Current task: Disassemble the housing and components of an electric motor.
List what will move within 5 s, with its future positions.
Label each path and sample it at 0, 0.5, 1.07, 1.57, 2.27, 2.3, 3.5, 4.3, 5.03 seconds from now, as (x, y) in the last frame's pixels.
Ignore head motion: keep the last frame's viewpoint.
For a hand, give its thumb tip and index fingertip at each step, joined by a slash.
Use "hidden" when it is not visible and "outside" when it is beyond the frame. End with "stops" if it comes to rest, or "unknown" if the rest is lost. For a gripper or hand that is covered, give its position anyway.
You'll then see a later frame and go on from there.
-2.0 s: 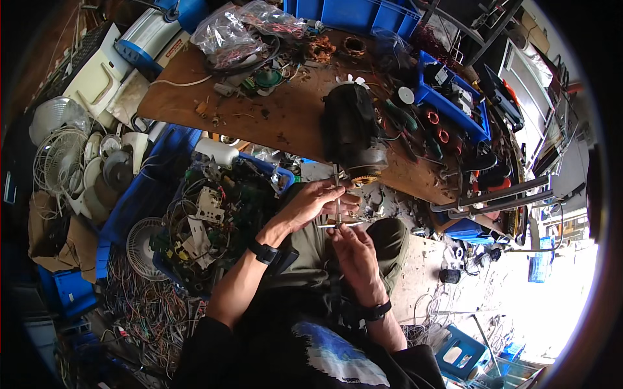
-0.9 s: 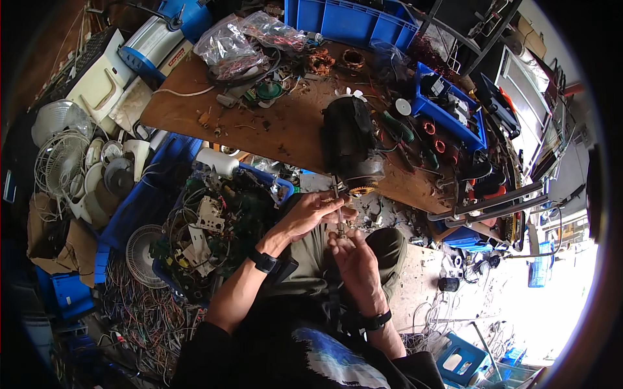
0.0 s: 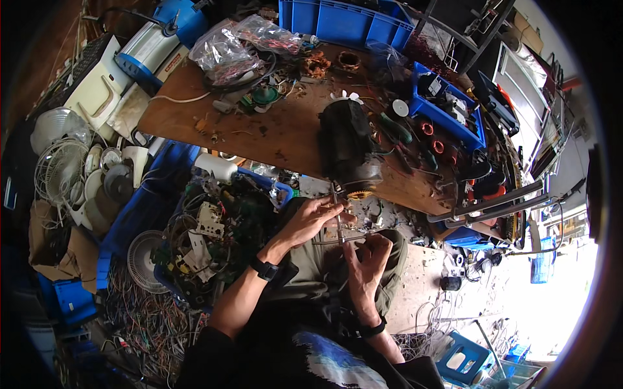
metal T-handle socket wrench: (338, 216) (338, 217) (339, 215) (336, 216) (338, 216) (338, 217) (336, 230) (421, 206) (428, 184)
left hand: (340, 206)/(350, 203) (336, 204)/(350, 204) (337, 200)/(346, 202) (339, 206)/(343, 207) (335, 205)/(347, 207) (335, 205)/(346, 207) (334, 200)/(342, 209) (313, 187)/(314, 180) (312, 185)/(313, 181)
right hand: (345, 245)/(371, 234) (337, 245)/(339, 235) (350, 240)/(360, 235) (333, 248)/(338, 239) (342, 239)/(355, 233) (341, 239)/(360, 231) (337, 253)/(338, 251) (409, 222)/(403, 222) (413, 205)/(397, 213)

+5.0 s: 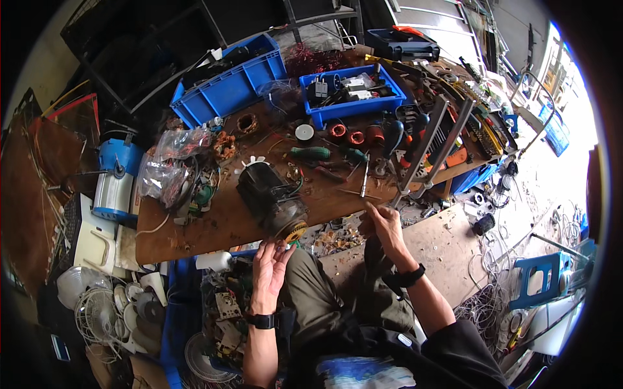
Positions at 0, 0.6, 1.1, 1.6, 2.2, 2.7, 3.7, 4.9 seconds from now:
left hand: (274, 242)/(273, 239) (269, 243)/(274, 241) (321, 269)/(320, 265) (339, 279)/(336, 266) (309, 294)/(311, 286) (254, 228)/(257, 220) (262, 170)/(266, 167) (256, 164)/(252, 154)
right hand: (369, 202)/(363, 217) (396, 247)/(390, 260) (353, 267)/(347, 268) (347, 254)/(344, 255) (319, 163)/(321, 155) (296, 231)/(309, 216) (278, 226)/(295, 216) (297, 247)/(298, 245)

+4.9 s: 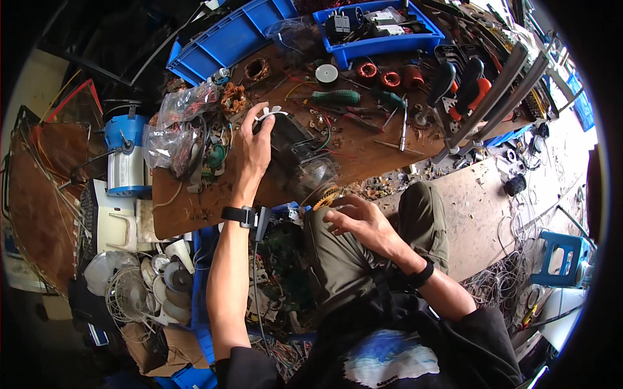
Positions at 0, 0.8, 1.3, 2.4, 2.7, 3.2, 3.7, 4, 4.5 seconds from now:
black electric motor: (297, 158) (300, 179) (300, 186) (302, 187) (302, 188) (299, 189) (296, 178) stops
left hand: (273, 115)/(267, 103) (259, 150)/(251, 139) (255, 164)/(245, 148) (254, 178)/(241, 163) (252, 180)/(241, 164) (246, 175)/(235, 162) (244, 151)/(241, 142) (244, 149)/(243, 141) (244, 145)/(243, 139)
right hand: (328, 213)/(329, 207) (348, 214)/(352, 209) (345, 221)/(350, 197) (327, 225)/(350, 180) (328, 228)/(349, 183) (332, 238)/(347, 193) (332, 225)/(350, 179) (334, 220)/(347, 180) (334, 218)/(348, 179)

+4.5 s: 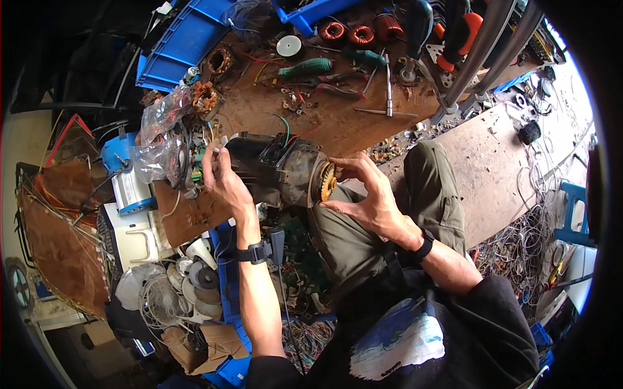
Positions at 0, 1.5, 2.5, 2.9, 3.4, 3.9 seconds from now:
black electric motor: (274, 169) (276, 145) (266, 115) (264, 114) (264, 111) (261, 110)
left hand: (217, 147)/(216, 140) (290, 174)/(256, 110) (264, 119)/(259, 103) (262, 115)/(254, 103) (261, 108)/(257, 102) (257, 106)/(252, 101)
right hand: (325, 206)/(332, 161) (331, 146)/(324, 107) (300, 135)/(303, 134) (294, 132)/(304, 128) (320, 142)/(323, 131) (324, 160)/(328, 151)

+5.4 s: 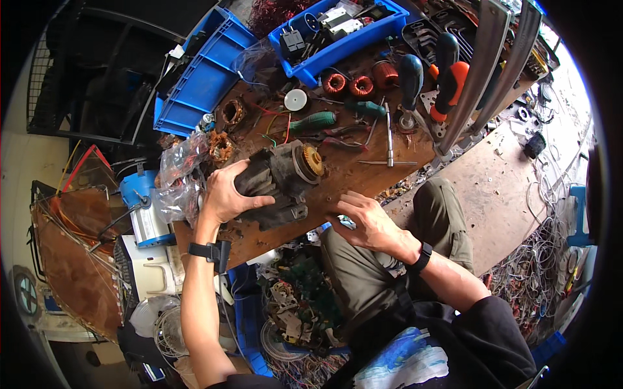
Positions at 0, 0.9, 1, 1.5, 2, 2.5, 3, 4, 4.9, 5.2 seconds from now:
black electric motor: (273, 182) (281, 198) (281, 199) (282, 202) (284, 201) (285, 201) (287, 203) (282, 213) stops
left hand: (273, 200)/(252, 163) (292, 223)/(266, 173) (294, 222)/(267, 172) (297, 221)/(268, 171) (297, 217)/(270, 170) (301, 220)/(269, 169) (299, 222)/(270, 172) (254, 204)/(252, 176) (254, 190)/(257, 185) (253, 190)/(257, 186)
right hand: (332, 219)/(331, 211) (306, 219)/(306, 160) (309, 219)/(306, 160) (298, 202)/(293, 177) (290, 192)/(295, 178) (290, 192)/(298, 174) (300, 217)/(296, 178) (314, 244)/(315, 203) (300, 193)/(303, 184) (297, 187)/(301, 180)

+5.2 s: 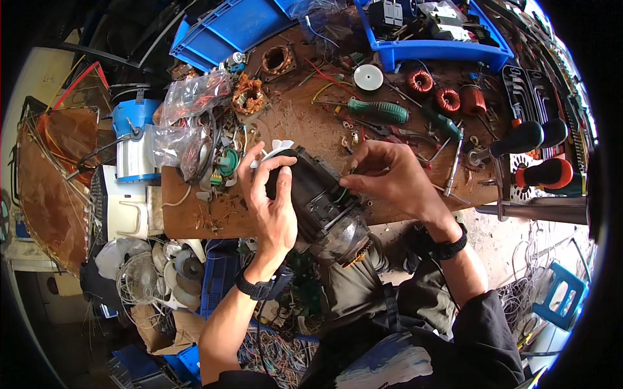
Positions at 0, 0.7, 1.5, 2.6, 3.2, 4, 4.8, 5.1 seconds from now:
black electric motor: (316, 206) (318, 204) (317, 203) (315, 199) (321, 189) (304, 197) (310, 195) (310, 193)
left hand: (287, 167)/(291, 161) (287, 167)/(290, 160) (286, 167)/(288, 161) (251, 160)/(258, 139) (270, 154)/(276, 140) (297, 229)/(275, 212) (289, 233)/(287, 220) (295, 233)/(287, 221)
right hand: (345, 182)/(350, 174) (350, 181)/(358, 178) (349, 184)/(356, 177) (324, 210)/(353, 157) (332, 236)/(360, 186) (317, 172)/(313, 135) (303, 154)/(308, 146) (305, 153)/(309, 144)

